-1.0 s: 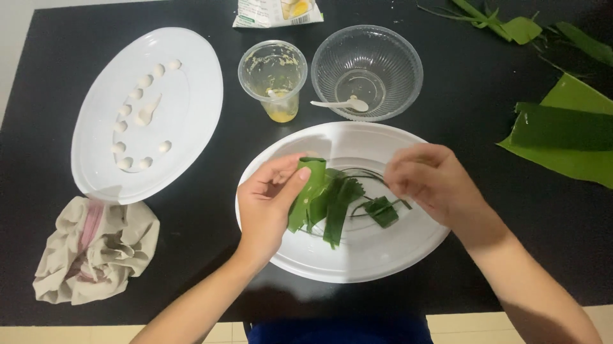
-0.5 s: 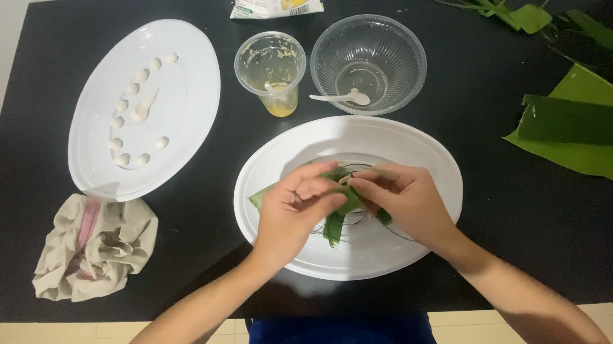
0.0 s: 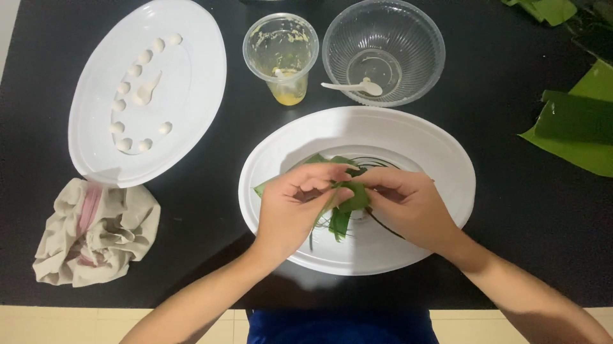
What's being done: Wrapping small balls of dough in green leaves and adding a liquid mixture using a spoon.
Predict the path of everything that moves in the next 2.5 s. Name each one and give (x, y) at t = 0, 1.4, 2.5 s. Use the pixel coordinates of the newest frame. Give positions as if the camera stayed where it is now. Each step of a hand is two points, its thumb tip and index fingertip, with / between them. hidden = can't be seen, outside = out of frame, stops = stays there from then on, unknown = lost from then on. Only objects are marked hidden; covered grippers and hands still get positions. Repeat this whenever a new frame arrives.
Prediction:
small folded green leaf parcel: (352, 196) (348, 181) (343, 173)
thin green leaf tying strip: (343, 183) (358, 196) (348, 183)
left hand: (352, 189)/(346, 164) (348, 189)/(350, 162) (338, 185)/(344, 162)
right hand: (357, 193)/(346, 183) (356, 187)/(348, 166) (357, 198)/(351, 181)

